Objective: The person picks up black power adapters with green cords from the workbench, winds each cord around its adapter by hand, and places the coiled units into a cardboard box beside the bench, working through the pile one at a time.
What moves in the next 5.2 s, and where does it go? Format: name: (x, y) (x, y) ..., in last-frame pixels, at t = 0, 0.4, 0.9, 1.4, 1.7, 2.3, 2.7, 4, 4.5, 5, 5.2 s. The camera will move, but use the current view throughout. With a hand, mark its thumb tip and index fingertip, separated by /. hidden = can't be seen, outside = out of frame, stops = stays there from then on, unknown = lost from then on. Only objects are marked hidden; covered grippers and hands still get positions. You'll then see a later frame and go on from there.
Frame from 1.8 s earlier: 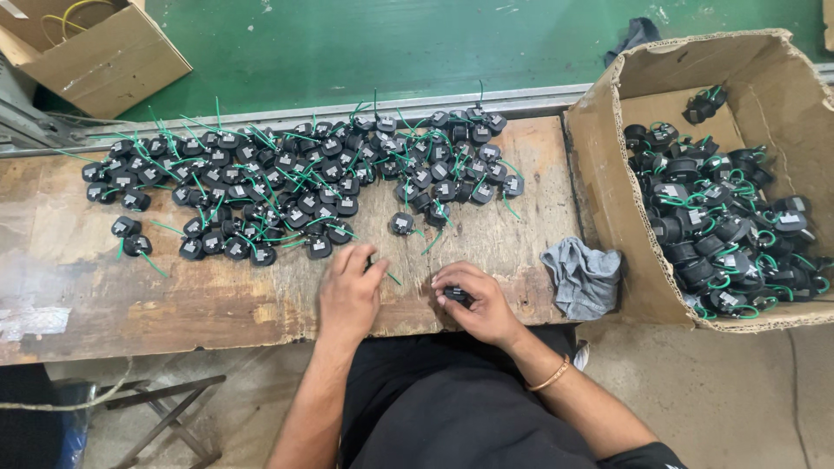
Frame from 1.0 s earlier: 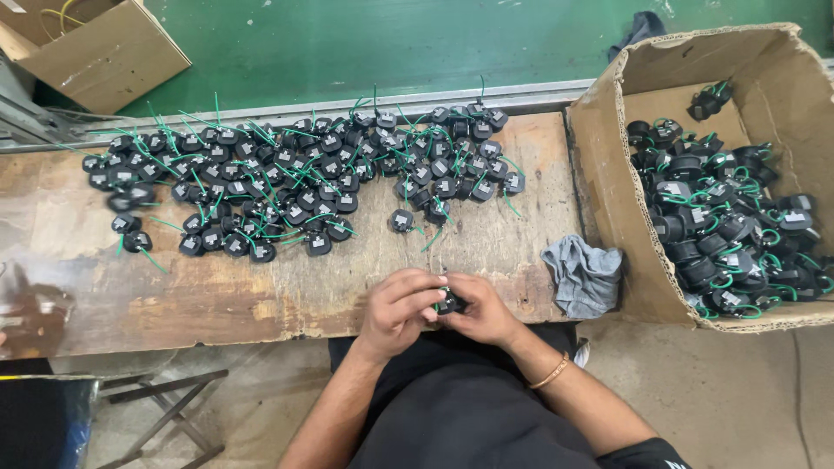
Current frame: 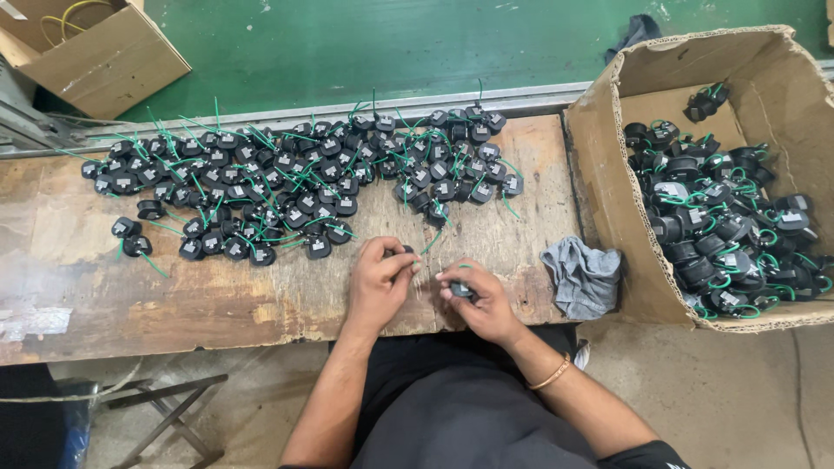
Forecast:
bunch of black adapters with coiled green cords: (461, 290) (458, 307) (456, 306) (453, 305) (455, 303) (473, 293) (465, 303) (454, 307) (487, 267) stops
black adapter with green cord: (401, 253) (446, 304) (442, 305) (448, 306) (454, 306) hidden hidden hidden hidden hidden hidden
black adapter with green cord: (420, 202) (420, 202) (420, 202) (422, 204) (404, 233) (444, 284) (446, 298) (439, 304) hidden hidden hidden
black adapter with green cord: (444, 190) (444, 190) (444, 190) (444, 190) (444, 190) (444, 190) (444, 190) (432, 209) (411, 228) (462, 288) (462, 283)
left hand: (416, 267)/(415, 258) (452, 289)/(453, 279) (445, 292)/(433, 287) (432, 231)/(444, 221) (389, 218)/(398, 216) (431, 267)/(433, 262) (432, 271)/(434, 267) (443, 214)/(447, 201) (400, 247)/(406, 246) (446, 265)/(447, 253) (450, 285)/(460, 273)
right hand: (445, 293)/(439, 277) (434, 324)/(437, 297) (434, 318)/(438, 296) (436, 323)/(440, 296) (434, 322)/(448, 297) (448, 305)/(447, 268) (441, 321)/(444, 285) (437, 323)/(437, 292) (488, 275)/(482, 245) (478, 287)/(473, 253) (475, 285)/(477, 252)

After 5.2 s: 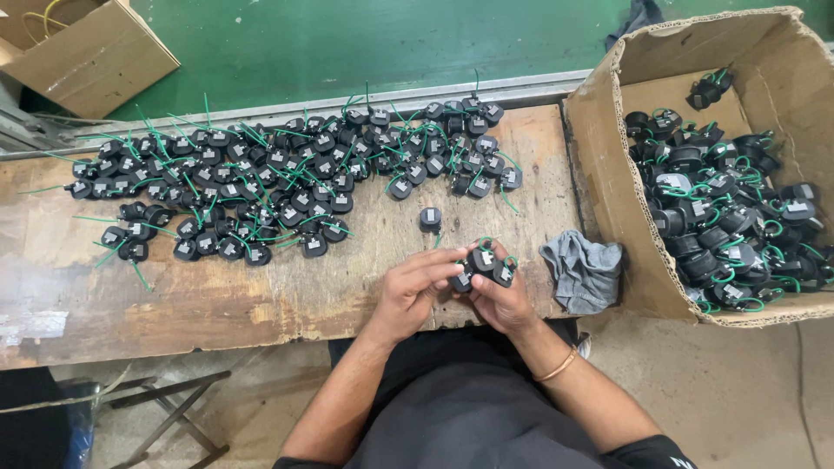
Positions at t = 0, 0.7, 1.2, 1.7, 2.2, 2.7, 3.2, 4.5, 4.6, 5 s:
bunch of black adapters with coiled green cords: (486, 266) (492, 250) (486, 249) (489, 257) (475, 271) (470, 272) (467, 275) (490, 273) stops
black adapter with green cord: (430, 219) (430, 217) (412, 242) (463, 273) (453, 286) hidden hidden hidden hidden hidden
cluster of black adapters with green cords: (276, 232) (276, 232) (276, 232) (276, 232) (276, 232) (277, 230) (318, 226) (400, 235) (399, 235) (406, 232)
left hand: (449, 281)/(459, 269) (429, 243)/(452, 226) (422, 236)/(418, 227) (448, 268)/(453, 257) (434, 274)/(419, 270) (290, 201)/(253, 190) (347, 228)/(310, 215) (383, 262)/(381, 243) (379, 254)/(378, 234) (372, 234)/(367, 221)
right hand: (475, 280)/(476, 246) (510, 249)/(491, 227) (499, 257)/(487, 227) (484, 279)/(483, 233) (469, 296)/(473, 255) (466, 295)/(468, 257) (466, 296)/(465, 260) (488, 288)/(488, 252) stops

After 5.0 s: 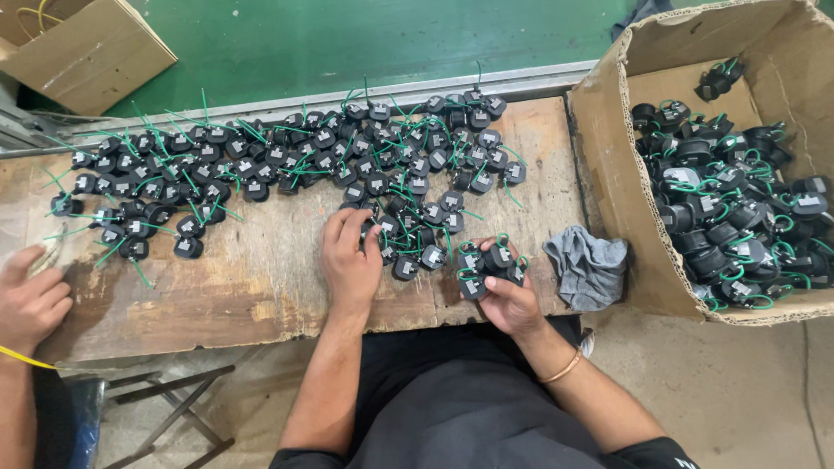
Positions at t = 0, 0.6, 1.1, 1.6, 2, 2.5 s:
black adapter with green cord: (351, 212) (344, 224) (463, 275) (441, 279) (451, 287) hidden
left hand: (373, 230)/(368, 217) (336, 220)/(343, 214) (459, 259)/(467, 245) (465, 279)/(455, 267) (436, 277)/(422, 264) (371, 252)/(367, 227)
right hand: (490, 283)/(486, 247) (481, 282)/(479, 242) (471, 295)/(459, 240) (458, 297)/(457, 242) (482, 293)/(475, 237) (475, 297)/(480, 244)

